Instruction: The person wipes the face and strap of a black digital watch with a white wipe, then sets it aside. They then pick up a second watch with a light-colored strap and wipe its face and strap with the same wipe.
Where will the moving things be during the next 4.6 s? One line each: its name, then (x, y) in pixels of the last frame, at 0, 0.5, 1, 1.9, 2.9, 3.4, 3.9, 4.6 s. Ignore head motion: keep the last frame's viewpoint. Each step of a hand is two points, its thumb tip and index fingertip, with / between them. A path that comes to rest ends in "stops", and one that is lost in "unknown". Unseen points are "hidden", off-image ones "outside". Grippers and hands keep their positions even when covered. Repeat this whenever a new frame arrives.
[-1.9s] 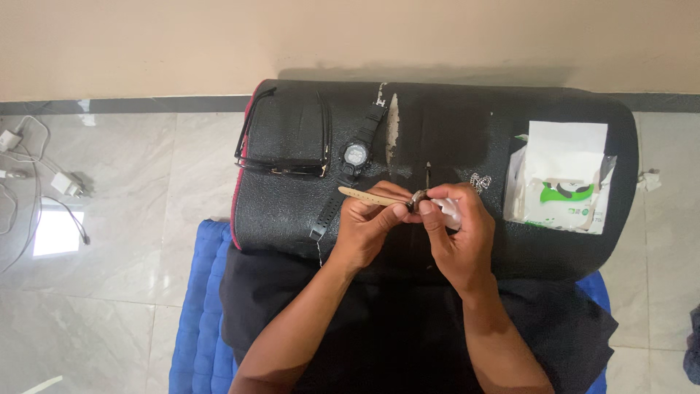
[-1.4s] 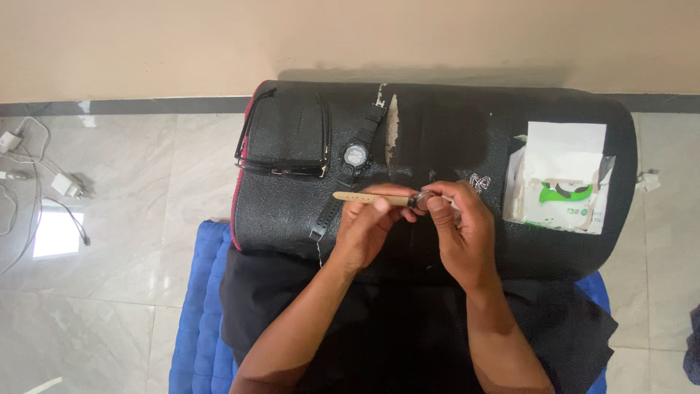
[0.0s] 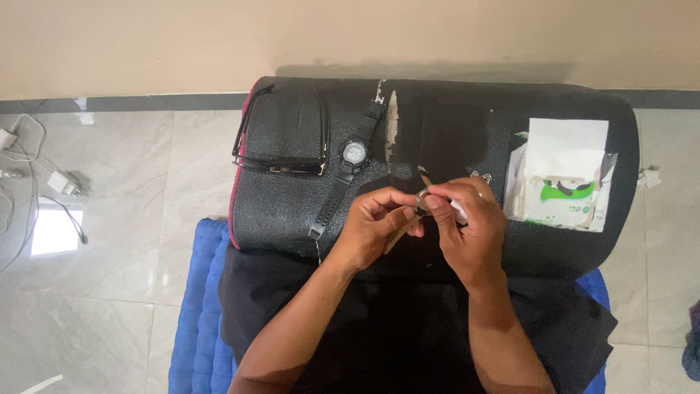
left hand: (411, 209)/(419, 204) (408, 212)/(418, 201) (416, 218)/(415, 197) (413, 216)/(413, 199) (410, 216)/(418, 209) (402, 208)/(411, 208) (395, 201)/(408, 205) (398, 206)/(416, 200)
right hand: (429, 195)/(434, 189) (428, 197)/(430, 187) (425, 201)/(427, 186) (423, 205)/(427, 190) (431, 206)/(431, 189) stops

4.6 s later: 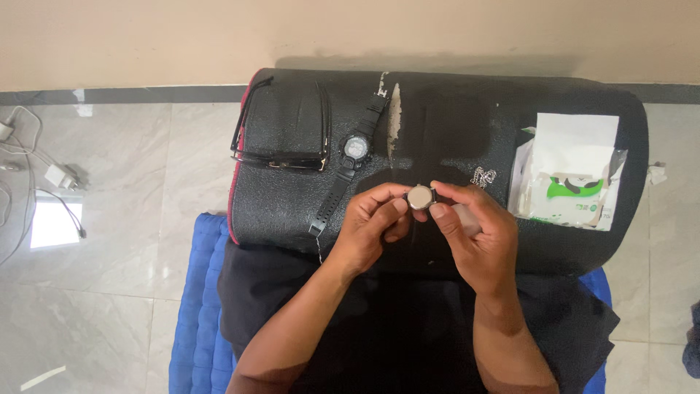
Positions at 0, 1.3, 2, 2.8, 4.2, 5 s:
left hand: (401, 202)/(418, 196) (414, 216)/(424, 195) (421, 218)/(423, 195) (422, 216)/(428, 194) (425, 215)/(421, 183) (417, 205)/(417, 178)
right hand: (434, 207)/(436, 186) (436, 205)/(437, 189) (429, 208)/(432, 181) (432, 210)/(440, 185) (443, 202)/(448, 188) (437, 191)/(434, 178)

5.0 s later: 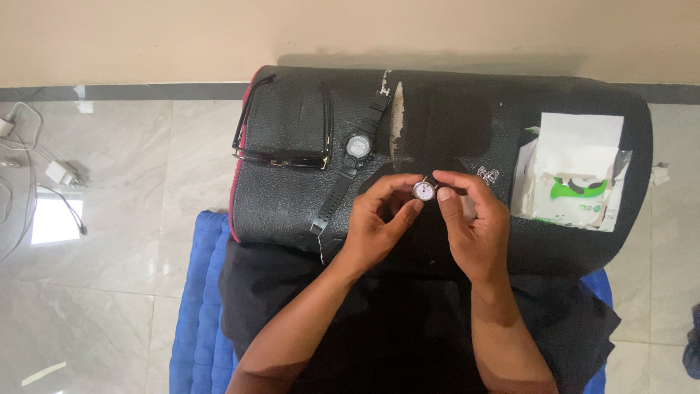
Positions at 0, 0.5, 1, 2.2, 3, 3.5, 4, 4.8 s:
right hand: (441, 190)/(437, 178) (437, 194)/(439, 178) (436, 192)/(437, 194) (435, 197)/(438, 198) (438, 199)/(442, 203) (439, 199)/(442, 200) (433, 199)/(439, 200) (430, 202)/(440, 200)

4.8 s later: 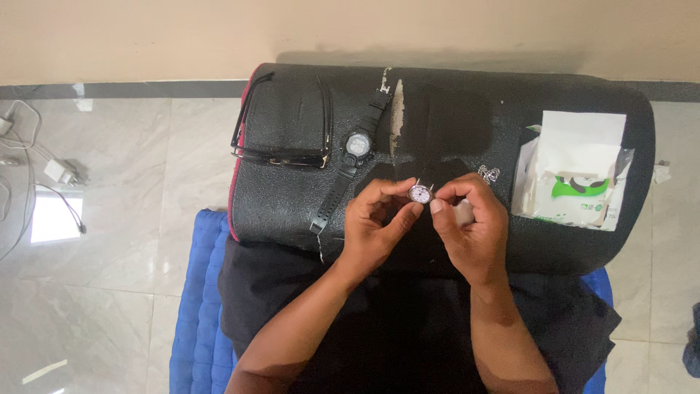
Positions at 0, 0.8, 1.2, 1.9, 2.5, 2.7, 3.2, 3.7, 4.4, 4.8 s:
small white-faced analog watch: (420, 194) (425, 189) (422, 179) stops
crumpled white wipe: (464, 212) (467, 203) (465, 193) stops
left hand: (420, 209)/(416, 182) (418, 205)/(420, 179) (415, 191)/(418, 170) stops
right hand: (431, 200)/(440, 198) (440, 191)/(443, 192) (439, 180)/(435, 181) (436, 178)/(433, 184) (436, 180)/(434, 184) (436, 182)/(436, 182) (432, 184)/(433, 184) (438, 180)/(433, 190) stops

